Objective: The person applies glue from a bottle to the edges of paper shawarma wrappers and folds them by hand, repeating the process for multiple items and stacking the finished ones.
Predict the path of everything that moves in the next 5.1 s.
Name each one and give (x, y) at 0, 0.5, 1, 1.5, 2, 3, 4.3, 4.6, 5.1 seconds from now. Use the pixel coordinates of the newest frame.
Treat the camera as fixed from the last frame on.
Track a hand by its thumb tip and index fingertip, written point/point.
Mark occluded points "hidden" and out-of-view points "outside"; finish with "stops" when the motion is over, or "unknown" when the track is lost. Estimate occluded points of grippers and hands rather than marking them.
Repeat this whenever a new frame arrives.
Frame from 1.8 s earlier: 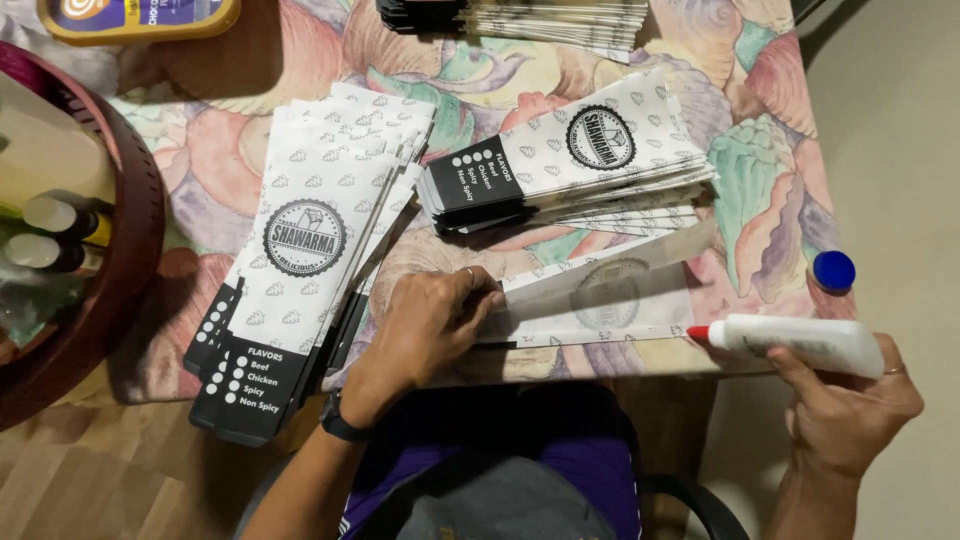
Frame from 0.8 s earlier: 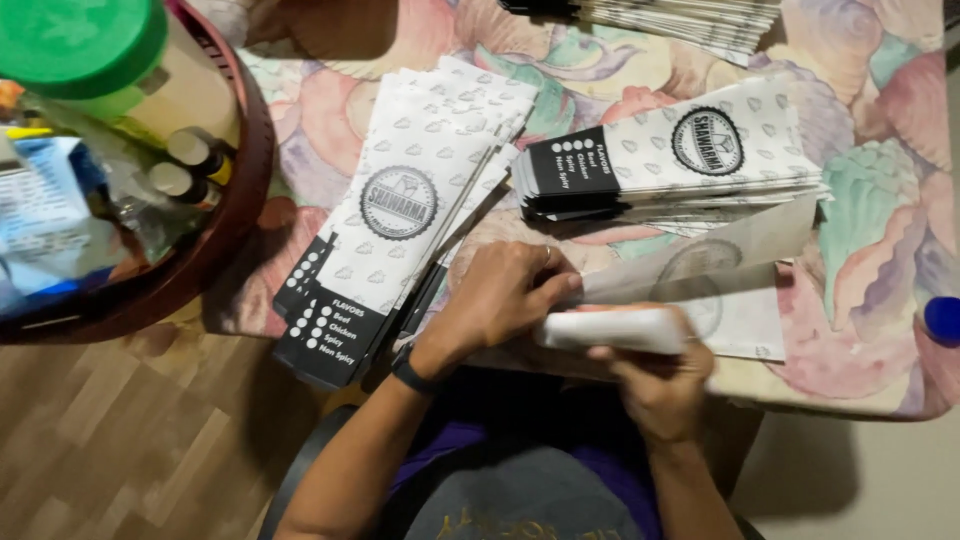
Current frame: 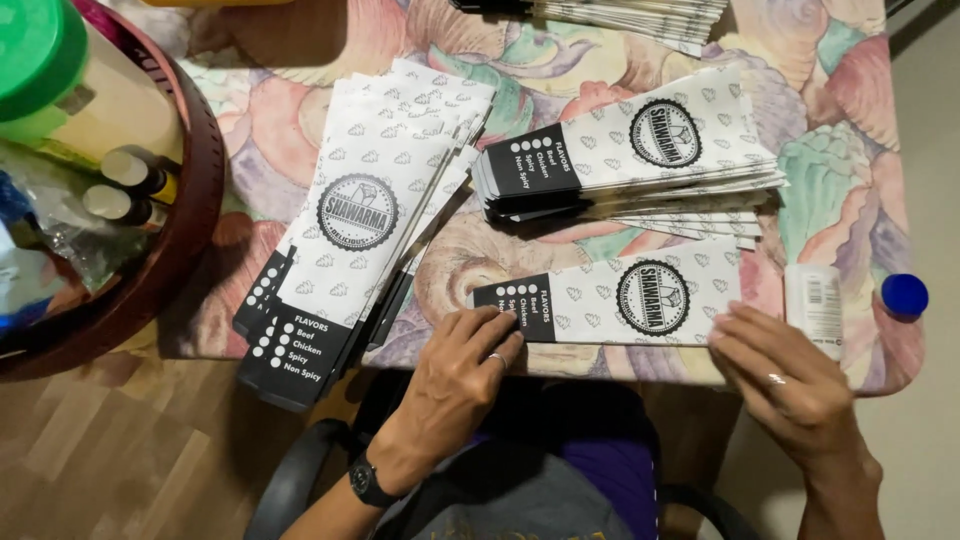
black and white shawarma wrapper: (612, 301) (612, 301) (612, 299) (614, 298) (607, 300) (598, 300) (572, 317) (575, 339) (355, 241)
black and white shawarma wrapper: (624, 145) (624, 145) (624, 145) (624, 145) (624, 145) (624, 145) (624, 145) (624, 145) (626, 258)
left hand: (505, 344)/(518, 332) (516, 342)/(515, 333) (514, 340)/(542, 325) (513, 346)/(538, 331) (506, 349)/(527, 333) (527, 309)/(534, 267) (421, 365)/(438, 291) (527, 366)/(553, 325) (304, 262)/(256, 221)
right hand: (719, 359)/(719, 336) (711, 351)/(710, 339) (712, 344)/(713, 338) (702, 329)/(702, 328) (624, 338)/(638, 246) (620, 339)/(632, 247) (647, 353)/(662, 282) (690, 245)/(695, 213) (675, 296)/(651, 269)

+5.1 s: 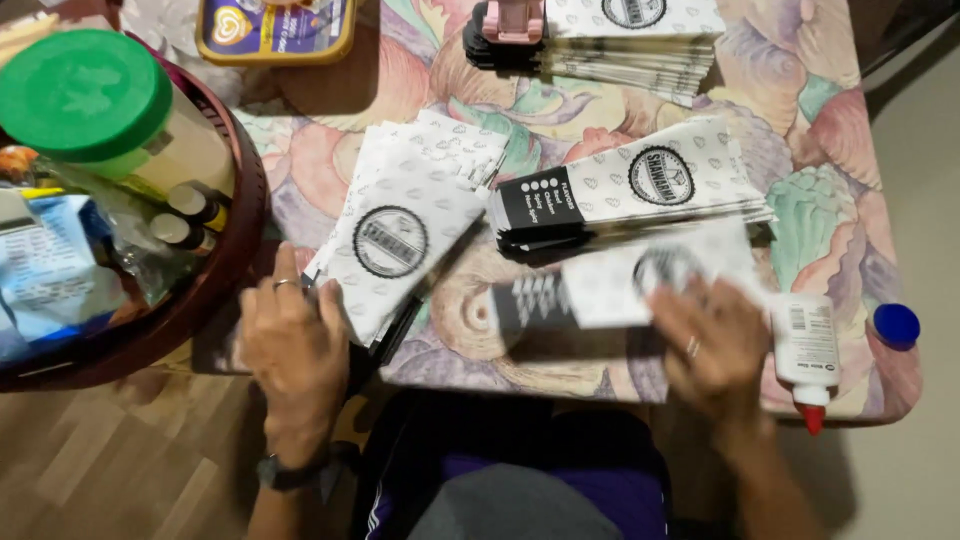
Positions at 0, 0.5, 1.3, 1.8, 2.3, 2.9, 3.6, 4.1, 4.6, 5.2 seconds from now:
white glue bottle with red nozzle: (807, 348) (804, 349) (759, 378) (849, 382) (708, 371) (654, 352) (798, 343) stops
black and white shawarma wrapper: (627, 288) (612, 325) (612, 323) (617, 326) (616, 315) (610, 316) (607, 331) (597, 326) (396, 259) (357, 247)
left hand: (332, 288)/(292, 251) (543, 357)/(560, 340) (528, 336)/(542, 334) (538, 320)/(534, 316) (536, 312)/(531, 311) (543, 333)/(545, 332) (556, 389)/(563, 358) (564, 402)/(553, 348) (359, 294)/(344, 258) (633, 323)/(622, 319)
right hand: (674, 324)/(650, 299) (792, 365)/(836, 333) (758, 389)/(811, 374) (839, 384)/(897, 398) (708, 382)/(751, 368) (665, 377)/(693, 354) (592, 418)/(622, 347) (678, 399)/(712, 347) (743, 362)/(749, 344) (797, 357)/(841, 331)

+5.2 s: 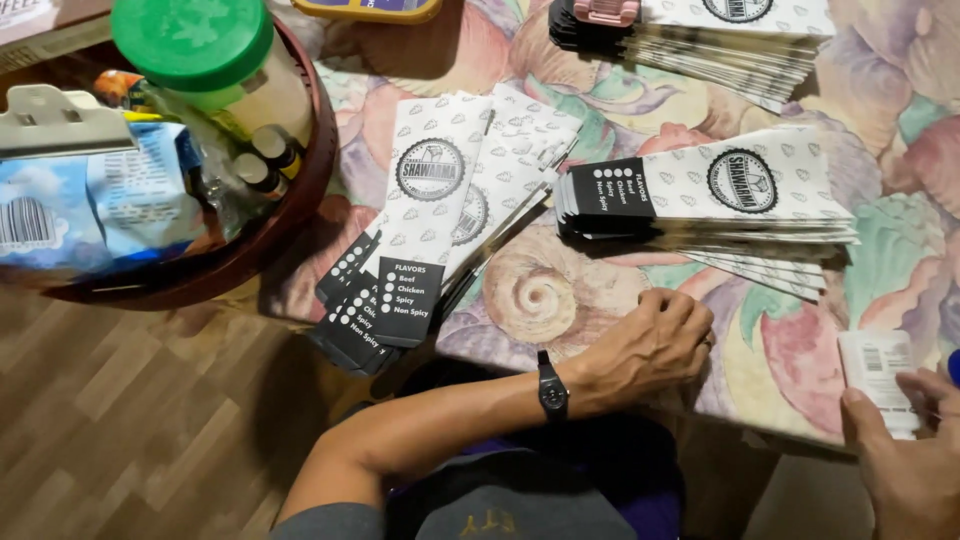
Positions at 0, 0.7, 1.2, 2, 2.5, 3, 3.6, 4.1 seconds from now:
white glue bottle with red nozzle: (882, 386) (882, 386) (882, 386) (868, 371) outside (947, 502) (916, 476) (757, 416)
black and white shawarma wrapper: (698, 186) (698, 186) (698, 186) (662, 349) (665, 350) (663, 350) (669, 348) (673, 330)
left hand: (691, 333)/(679, 328) (695, 343)/(688, 341) (684, 297)/(690, 269) (597, 361)/(606, 352) (566, 348)/(593, 352) (578, 361)/(590, 361) (572, 333)/(592, 320) (605, 304)/(596, 305)
right hand: (854, 394)/(908, 374) (824, 383)/(891, 340) (819, 382)/(896, 325) (856, 388)/(899, 374) (940, 445)/outside (918, 506)/outside (881, 462)/(958, 484) (735, 422)/(785, 424)

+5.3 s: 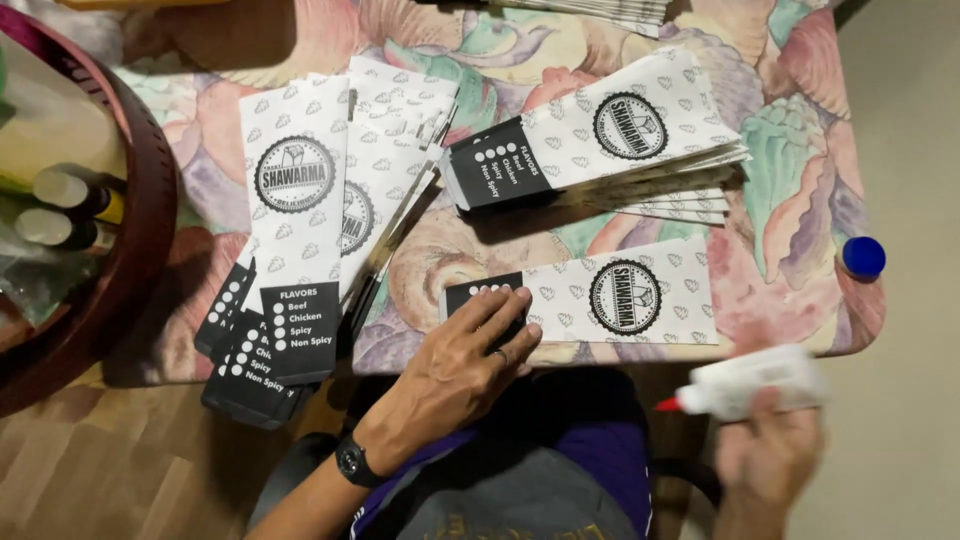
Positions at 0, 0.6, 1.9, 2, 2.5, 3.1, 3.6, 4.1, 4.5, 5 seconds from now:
white glue bottle with red nozzle: (750, 386) hidden (817, 332) (770, 331) (816, 334) (550, 326) (606, 377) (801, 317) (792, 306) (792, 306)
black and white shawarma wrapper: (585, 301) (440, 254) (327, 245) (327, 245) (327, 245) (327, 245) (327, 245) (327, 245) hidden hidden
black and white shawarma wrapper: (586, 143) (586, 143) (589, 300) (588, 291) (593, 287) (598, 275) (590, 294) (582, 330) (369, 241) (326, 251)
black and white shawarma wrapper: hidden hidden (590, 146) (590, 146) (590, 146) (590, 146) (590, 146) (590, 146) (602, 143) (584, 298)
left hand: (530, 358)/(536, 326) (358, 328)/(335, 289) (512, 304)/(518, 303) (513, 283)/(510, 289) (525, 271)/(506, 277) (526, 265)/(518, 268) (536, 356)/(541, 320) (519, 372)/(527, 361) (316, 316)/(296, 286) (469, 319)/(477, 300)
right hand: (765, 387)/(777, 346) (720, 211)/(721, 181) (811, 337)/(851, 311) (765, 337)/(821, 315) (798, 332)/(854, 337) (531, 340)/(567, 313) (619, 380)/(610, 318) (805, 312)/(820, 285) (648, 202)/(644, 151) (637, 331)/(638, 299)

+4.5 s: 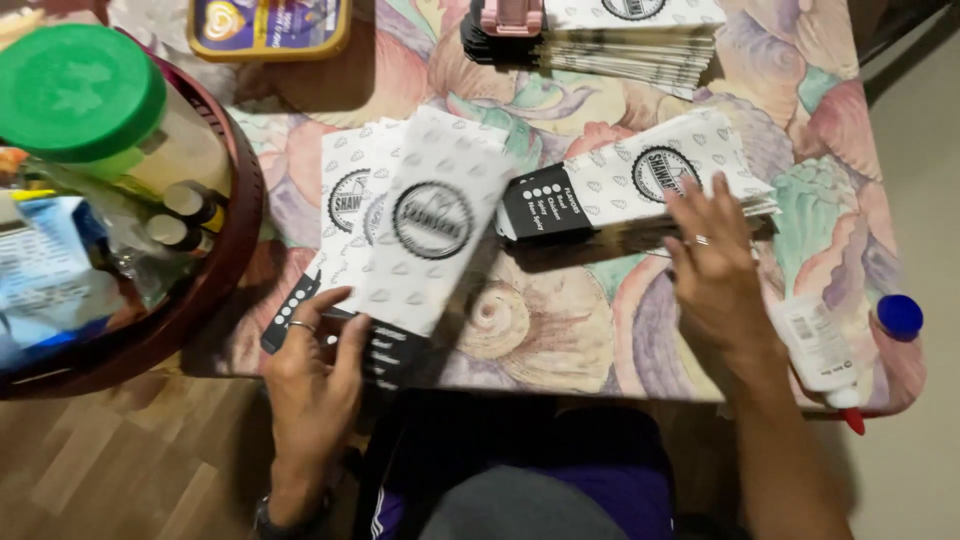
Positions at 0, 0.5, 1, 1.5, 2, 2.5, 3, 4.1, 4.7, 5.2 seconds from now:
white glue bottle with red nozzle: (816, 349) (816, 349) (906, 381) (795, 395) (796, 395) (572, 359) (619, 402) (823, 341) (860, 361) (766, 372)
black and white shawarma wrapper: (415, 258) (377, 264) (377, 264) (377, 264) (377, 264) (377, 264) (377, 264) hidden hidden hidden
black and white shawarma wrapper: (630, 186) (606, 324) (612, 328) (620, 330) (619, 326) (620, 316) (613, 329) (384, 257) (377, 255) (377, 255)
black and white shawarma wrapper: hidden (631, 280) (637, 276) (637, 276) (637, 276) (637, 276) (637, 276) (637, 276) (602, 322) (613, 321)
left hand: (363, 319)/(349, 291) (498, 334)/(507, 317) (567, 360)/(567, 334) (531, 312)/(541, 322) (558, 306)/(534, 311) (557, 295)/(543, 299) (559, 375)/(564, 346) (352, 300)/(329, 271) (549, 350)/(556, 342) (518, 307)/(531, 322)
right hand: (671, 241)/(669, 195) (657, 363)/(659, 331) (870, 388)/(930, 379) (778, 400)/(857, 379) (771, 398)/(843, 390) (554, 379)/(591, 347) (624, 412)/(615, 350) (657, 234)/(656, 192) (851, 362)/(872, 355) (759, 379)/(813, 372)

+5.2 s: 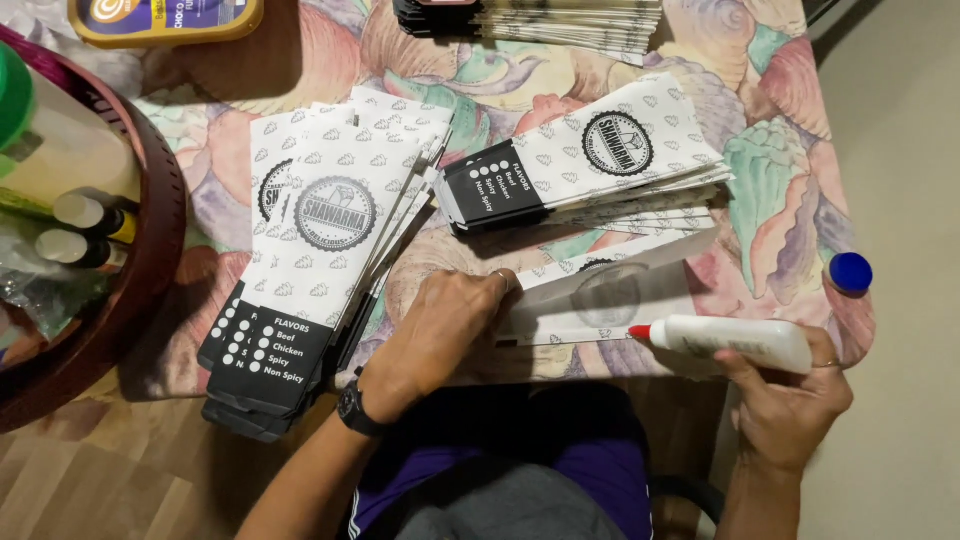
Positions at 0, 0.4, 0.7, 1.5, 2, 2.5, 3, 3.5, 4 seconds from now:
white glue bottle with red nozzle: (730, 341) (803, 341) (700, 340) (565, 391) (808, 340) (800, 307) (770, 285) (884, 355) (790, 345)
black and white shawarma wrapper: (578, 300) (575, 299) (580, 294) (567, 302) (566, 320) (367, 261) (333, 267) stops
black and white shawarma wrapper: (574, 162) (574, 162) (574, 162) (574, 162) (574, 162) (588, 160) (587, 309) (587, 302) (592, 302)
left hand: (479, 294)/(493, 309) (500, 290)/(491, 289) (500, 288)/(494, 290) (509, 359)/(526, 328) (527, 382)/(523, 352) (308, 314)/(288, 289) (515, 344)/(518, 311) (537, 328)/(541, 315) (521, 293)/(510, 309)
right hand: (724, 347)/(775, 336) (791, 339)/(847, 342) (698, 343)/(743, 334) (580, 404)/(570, 328) (811, 328)/(814, 311) (654, 210)/(627, 170) (738, 319)/(739, 289) (850, 355)/(913, 359) (767, 344)/(819, 333)

